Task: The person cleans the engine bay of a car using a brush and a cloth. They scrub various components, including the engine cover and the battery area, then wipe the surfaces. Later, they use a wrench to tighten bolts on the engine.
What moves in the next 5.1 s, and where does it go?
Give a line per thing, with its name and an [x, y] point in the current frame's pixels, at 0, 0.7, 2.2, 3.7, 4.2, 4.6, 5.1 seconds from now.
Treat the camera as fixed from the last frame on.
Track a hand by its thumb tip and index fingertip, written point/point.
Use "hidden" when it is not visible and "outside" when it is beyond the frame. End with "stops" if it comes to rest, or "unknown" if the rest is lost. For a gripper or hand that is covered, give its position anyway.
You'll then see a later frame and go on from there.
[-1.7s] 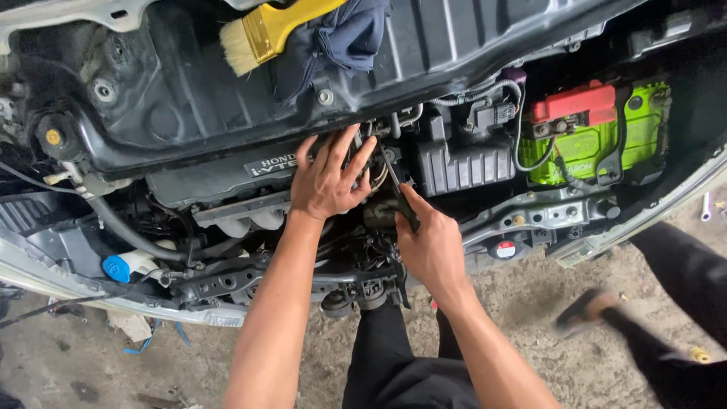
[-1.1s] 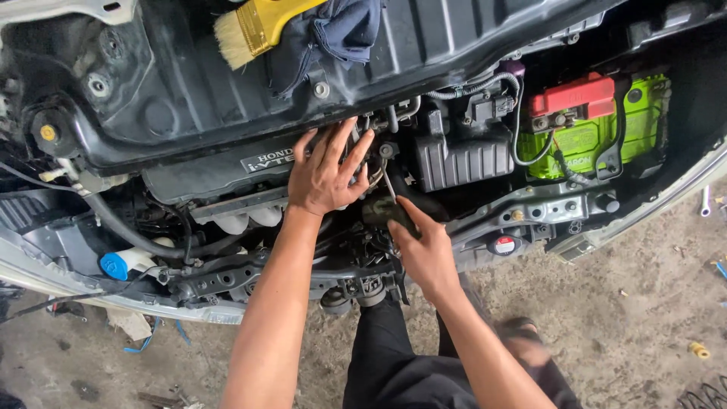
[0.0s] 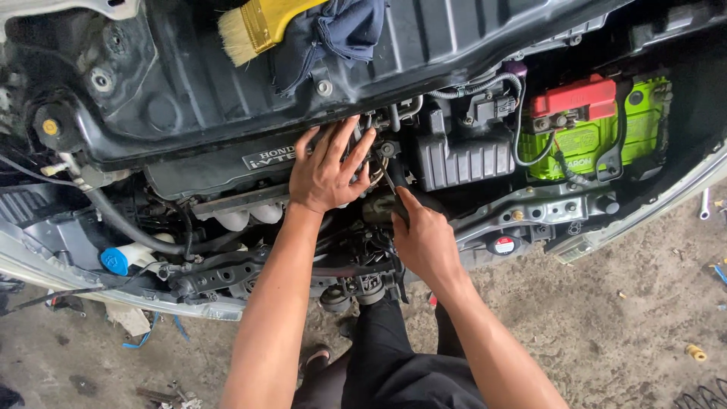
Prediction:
black-handled screwdriver: [396, 198] [396, 207] hidden [397, 213] [392, 225] [394, 223] [411, 261]
left hand: [364, 160]/[378, 129] [362, 162]/[377, 132] [365, 163]/[377, 133] [363, 163]/[377, 132] [364, 161]/[377, 131] [367, 161]/[375, 129] [359, 158]/[339, 123]
right hand: [394, 218]/[398, 189] [398, 237]/[401, 204] [424, 222]/[416, 216] [398, 223]/[393, 208] [394, 253]/[396, 221] [388, 237]/[388, 211] [406, 281]/[414, 249]

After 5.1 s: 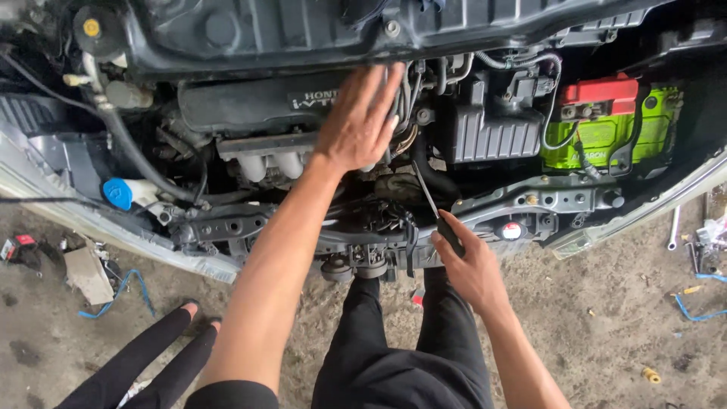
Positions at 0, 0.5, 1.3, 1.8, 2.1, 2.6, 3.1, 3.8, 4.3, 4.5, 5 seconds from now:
black-handled screwdriver: [438, 218] [449, 256] [407, 286] [404, 251] [403, 259] [403, 258] [402, 259] [408, 258] [402, 248] [420, 262] [422, 210]
left hand: [400, 114]/[396, 67] [335, 159]/[335, 111] [326, 177]/[333, 113] [383, 234]/[386, 212] [381, 229]/[385, 210] [386, 224]/[383, 220] [368, 224]/[381, 213] [379, 235]/[376, 214] [377, 230]/[377, 213] [386, 234]/[379, 213] [393, 227]/[373, 216]
right hand: [434, 234]/[439, 210] [447, 275]/[450, 254] [410, 308]/[413, 276] [410, 279]/[405, 255] [406, 289]/[405, 265] [406, 284]/[404, 264] [404, 286]/[406, 262] [414, 290]/[408, 261] [411, 277]/[405, 251] [428, 291]/[422, 267] [411, 237]/[431, 235]

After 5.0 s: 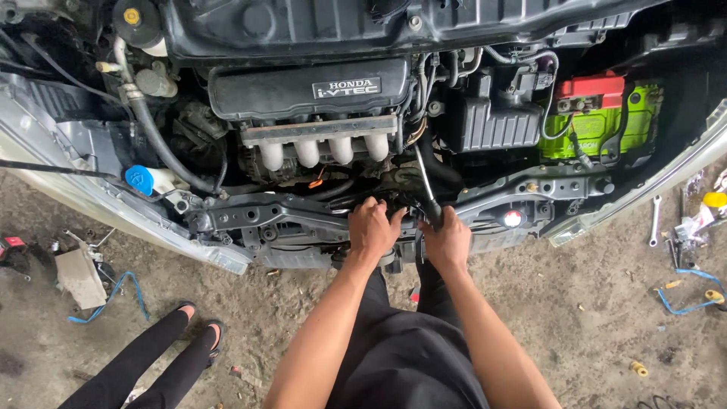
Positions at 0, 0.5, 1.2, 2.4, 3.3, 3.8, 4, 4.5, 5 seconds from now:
black-handled screwdriver: [431, 199] [431, 194] [435, 224] [410, 225] [416, 232] [440, 247] [454, 238] [450, 248] [412, 248]
left hand: [404, 215]/[384, 206] [403, 211]/[384, 205] [401, 213]/[382, 204] [394, 212]/[383, 201] [394, 213]/[383, 202] [393, 214]/[384, 202] [395, 215]/[383, 203] [397, 227]/[377, 202] [355, 231]/[354, 205]
right hand: [421, 224]/[439, 223] [420, 222]/[437, 216] [422, 246]/[444, 249] [419, 240]/[420, 229] [429, 249]/[430, 245] [436, 268]/[440, 251] [455, 262]/[462, 241] [451, 269]/[457, 249] [411, 267]/[415, 244]

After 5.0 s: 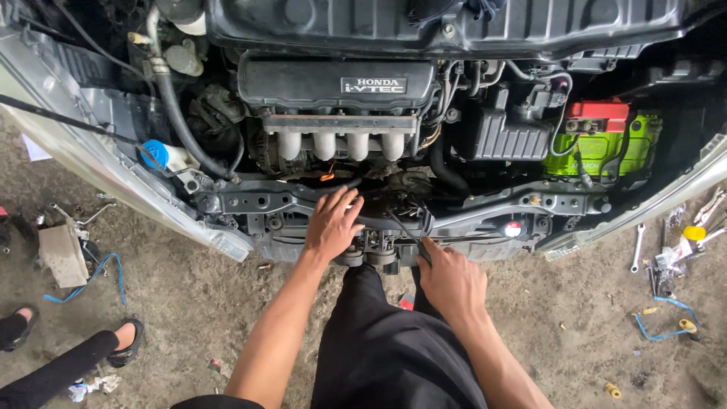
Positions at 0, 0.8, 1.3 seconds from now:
left hand: [361, 225]/[362, 201] [361, 225]/[349, 182] [360, 225]/[350, 181]

